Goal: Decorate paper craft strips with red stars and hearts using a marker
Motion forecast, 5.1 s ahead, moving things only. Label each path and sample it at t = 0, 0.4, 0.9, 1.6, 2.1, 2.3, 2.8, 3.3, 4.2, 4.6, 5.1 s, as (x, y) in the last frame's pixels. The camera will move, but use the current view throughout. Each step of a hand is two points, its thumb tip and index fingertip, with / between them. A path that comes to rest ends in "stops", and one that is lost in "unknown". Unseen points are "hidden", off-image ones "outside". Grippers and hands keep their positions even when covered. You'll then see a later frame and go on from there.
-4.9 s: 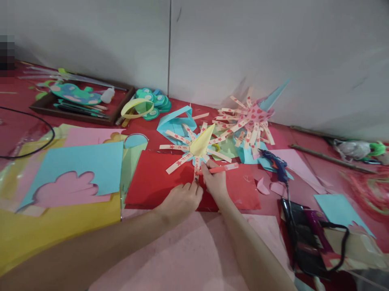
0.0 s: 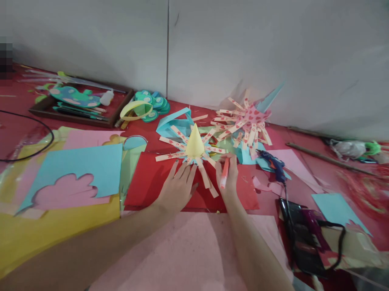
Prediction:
red marker pen: (225, 172) (222, 171) (221, 172) (221, 172) (219, 172) (219, 173) (219, 173) (217, 171) (215, 168) stops
left hand: (196, 182)/(196, 166) (196, 181)/(195, 165) (195, 181)/(191, 160) (195, 178)/(195, 161) (192, 177)/(193, 162) (192, 178)/(195, 165) (197, 185)/(196, 176) (194, 190)/(198, 180) stops
right hand: (218, 160)/(221, 158) (217, 163)/(218, 161) (215, 164)/(215, 162) stops

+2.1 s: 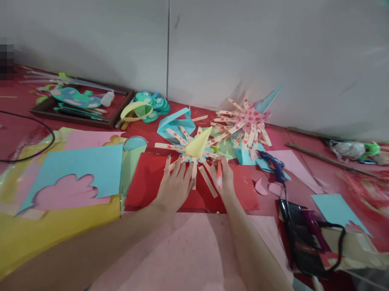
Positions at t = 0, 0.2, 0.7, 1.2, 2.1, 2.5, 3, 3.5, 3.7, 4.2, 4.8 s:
left hand: (192, 177)/(193, 162) (193, 179)/(195, 166) (197, 186)/(196, 176) (194, 190)/(198, 181) stops

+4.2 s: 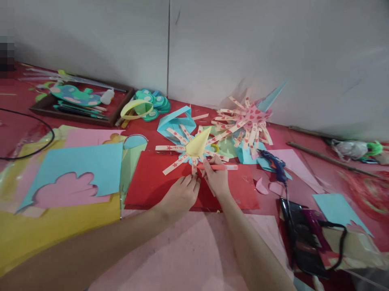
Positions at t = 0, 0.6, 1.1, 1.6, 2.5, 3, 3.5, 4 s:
red marker pen: (218, 167) (219, 167) (222, 172) (217, 175) (222, 172) stops
left hand: (193, 190)/(199, 180) (193, 189)/(198, 180) (192, 189)/(199, 180) (193, 192)/(199, 183) (195, 200)/(199, 188) stops
right hand: (204, 159)/(209, 168) (205, 160)/(211, 169) (207, 160)/(208, 164) (205, 163)/(204, 159) (207, 160)/(208, 172) (204, 161)/(208, 171) (201, 162)/(209, 174) (201, 162)/(206, 175)

